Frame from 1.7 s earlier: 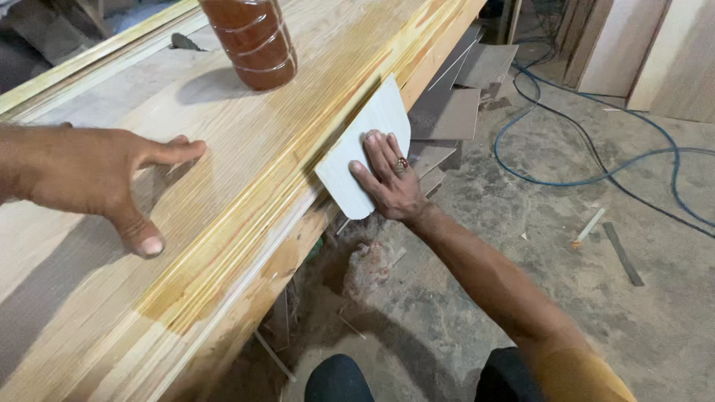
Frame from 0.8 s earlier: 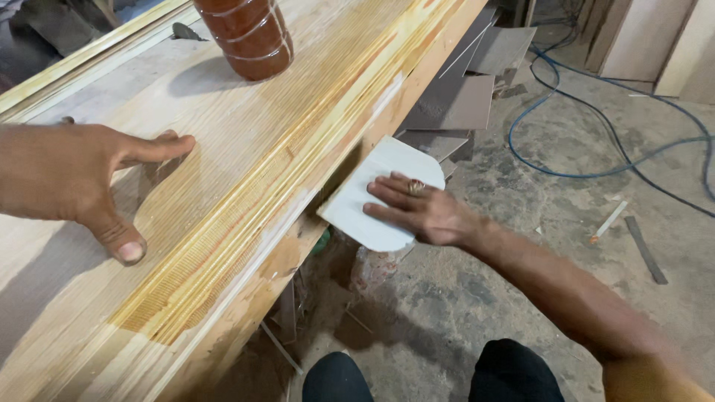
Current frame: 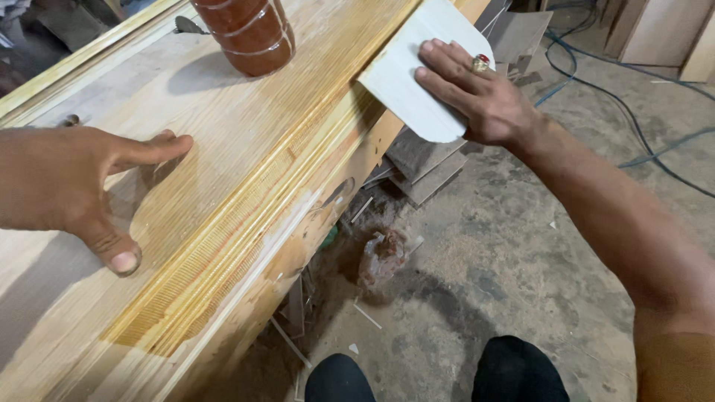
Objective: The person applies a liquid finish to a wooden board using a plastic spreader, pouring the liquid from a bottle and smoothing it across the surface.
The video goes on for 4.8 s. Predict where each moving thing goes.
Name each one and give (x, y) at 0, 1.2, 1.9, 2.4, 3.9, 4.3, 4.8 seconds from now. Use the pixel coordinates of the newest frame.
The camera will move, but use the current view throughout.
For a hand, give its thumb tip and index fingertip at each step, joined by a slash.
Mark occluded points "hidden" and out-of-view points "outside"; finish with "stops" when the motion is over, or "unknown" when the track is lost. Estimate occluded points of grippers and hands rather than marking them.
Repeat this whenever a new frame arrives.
white plastic spreader: (427, 69) (343, 184) (298, 302) (277, 351) (218, 384) (291, 303) outside
left hand: (134, 273)/(181, 135) (146, 254)/(192, 131) (147, 255)/(190, 139) (160, 247)/(186, 131) (188, 218)/(188, 139) (185, 223)/(190, 149) (179, 220)/(178, 145)
right hand: (427, 101)/(425, 73) (339, 220)/(330, 194) (325, 322)/(285, 326) outside/(253, 389) outside (281, 356)/(263, 341) outside

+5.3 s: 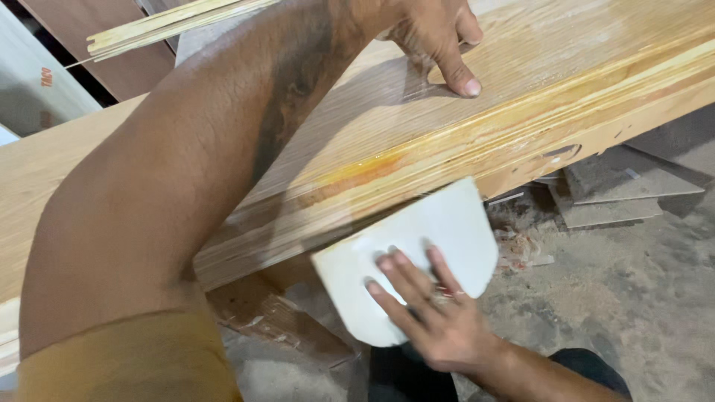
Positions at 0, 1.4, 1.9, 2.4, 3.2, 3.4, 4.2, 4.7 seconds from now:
white plastic spreader: (407, 260) (448, 217) (375, 292) (395, 276) (374, 232) (381, 288) (626, 253) (640, 256)
right hand: (402, 313)/(370, 283) (408, 258)/(399, 230) (352, 350)/(324, 319) (373, 312)/(352, 295) (338, 272)/(312, 267) (361, 337)/(333, 308) (615, 300)/(647, 269) outside/(651, 256)

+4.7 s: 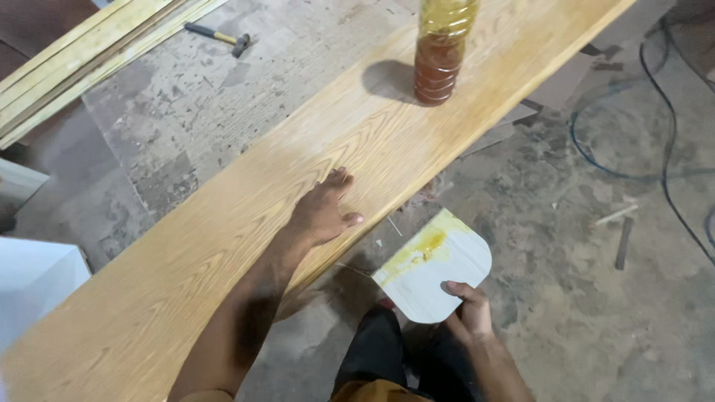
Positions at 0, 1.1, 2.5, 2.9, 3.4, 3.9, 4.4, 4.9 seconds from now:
white plastic spreader: (433, 266) (248, 336) (269, 353) (230, 341) (251, 367) (525, 382) (525, 310) (520, 279)
clear plastic bottle of amber finish: (444, 42) (444, 42) (444, 42) (444, 42) (444, 42) (444, 42) (444, 42) (423, 57)
left hand: (360, 216)/(351, 173) (332, 230)/(364, 187) (334, 233)/(362, 191) (335, 229)/(364, 185) (333, 228)/(363, 183) (351, 201)/(364, 183) (436, 96)/(419, 86) (474, 57)/(423, 4)
right hand: (448, 283)/(442, 257) (238, 368)/(255, 332) (260, 366)/(265, 357) (196, 391)/(238, 335) (254, 382)/(264, 383) (525, 398)/(537, 387) (526, 331)/(537, 329) (522, 292)/(528, 288)

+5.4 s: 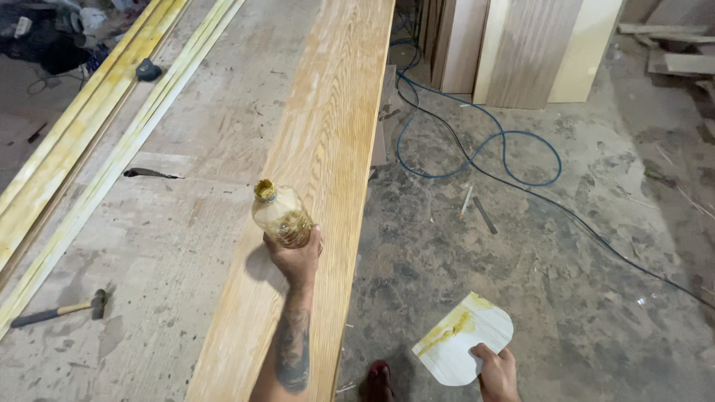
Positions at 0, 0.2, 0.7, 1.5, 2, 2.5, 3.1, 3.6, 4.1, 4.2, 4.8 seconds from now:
white plastic spreader: (464, 338) (465, 350) outside outside outside outside outside outside outside outside outside
clear plastic bottle of amber finish: (283, 218) (289, 222) (288, 364) outside outside outside outside outside outside outside outside
left hand: (315, 227)/(276, 220) (319, 235)/(282, 227) (332, 390)/(283, 382) outside outside outside outside outside outside outside outside
right hand: (473, 349)/(471, 338) (476, 359)/(475, 348) outside outside outside outside outside outside outside outside outside

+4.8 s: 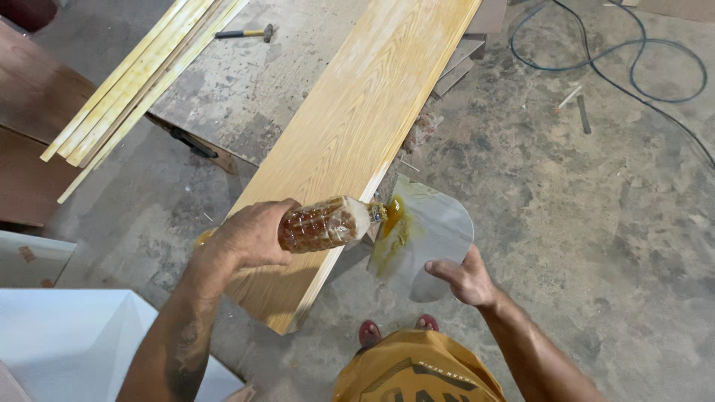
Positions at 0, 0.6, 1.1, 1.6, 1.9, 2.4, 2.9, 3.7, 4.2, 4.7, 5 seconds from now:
white plastic spreader: (421, 238) (424, 237) (406, 255) (375, 208) (382, 211) (401, 188) (401, 182) (363, 230) (374, 230) (364, 230) (365, 267)
clear plastic bottle of amber finish: (296, 229) (318, 212) (287, 171) (270, 162) (275, 166) (274, 161) stops
left hand: (285, 258)/(298, 217) (299, 242)/(310, 201) (316, 190)/(282, 164) (307, 181)/(259, 162) (304, 209)/(267, 194) (303, 212)/(280, 202) (305, 217)/(280, 199) (304, 217)/(278, 201) (302, 215)/(279, 199) (305, 218)/(280, 200) (303, 238)/(286, 199)
right hand: (422, 263)/(422, 243) (449, 269)/(426, 232) (421, 271)/(411, 245) (366, 213)/(384, 206) (380, 214)/(391, 204) (399, 192)/(404, 182) (402, 184)/(403, 179) (355, 231)/(366, 221) (382, 232)/(387, 225) (366, 235)/(371, 225) (361, 267)/(370, 260)

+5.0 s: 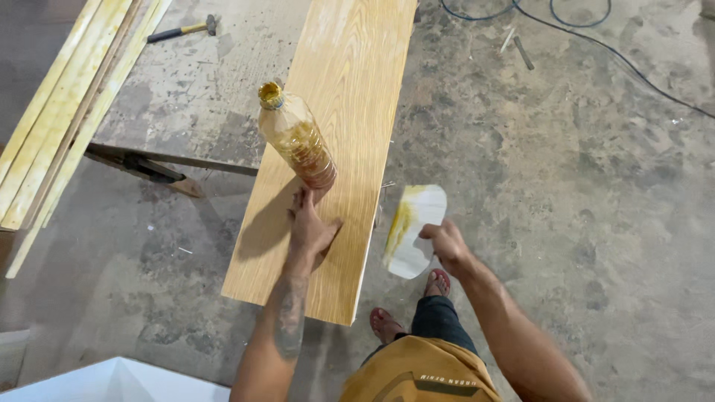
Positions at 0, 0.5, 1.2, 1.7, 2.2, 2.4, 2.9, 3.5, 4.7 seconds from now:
white plastic spreader: (414, 230) (406, 237) (398, 276) (383, 286) (398, 315) (370, 316) (374, 304) (441, 332) (366, 298)
left hand: (340, 222)/(307, 188) (351, 245)/(312, 193) (353, 265)/(318, 202) (352, 270)/(321, 212) (354, 272)/(323, 212) (353, 271)/(323, 213) (354, 270)/(323, 212) (353, 268)/(324, 210) (350, 269)/(327, 215)
right hand: (414, 231)/(415, 223) (408, 244)/(404, 236) (399, 280)/(409, 271) (385, 288)/(383, 278) (401, 323)/(396, 305) (359, 326)/(368, 317) (374, 315)/(377, 295) (450, 350)/(446, 328) (374, 306)/(364, 306)

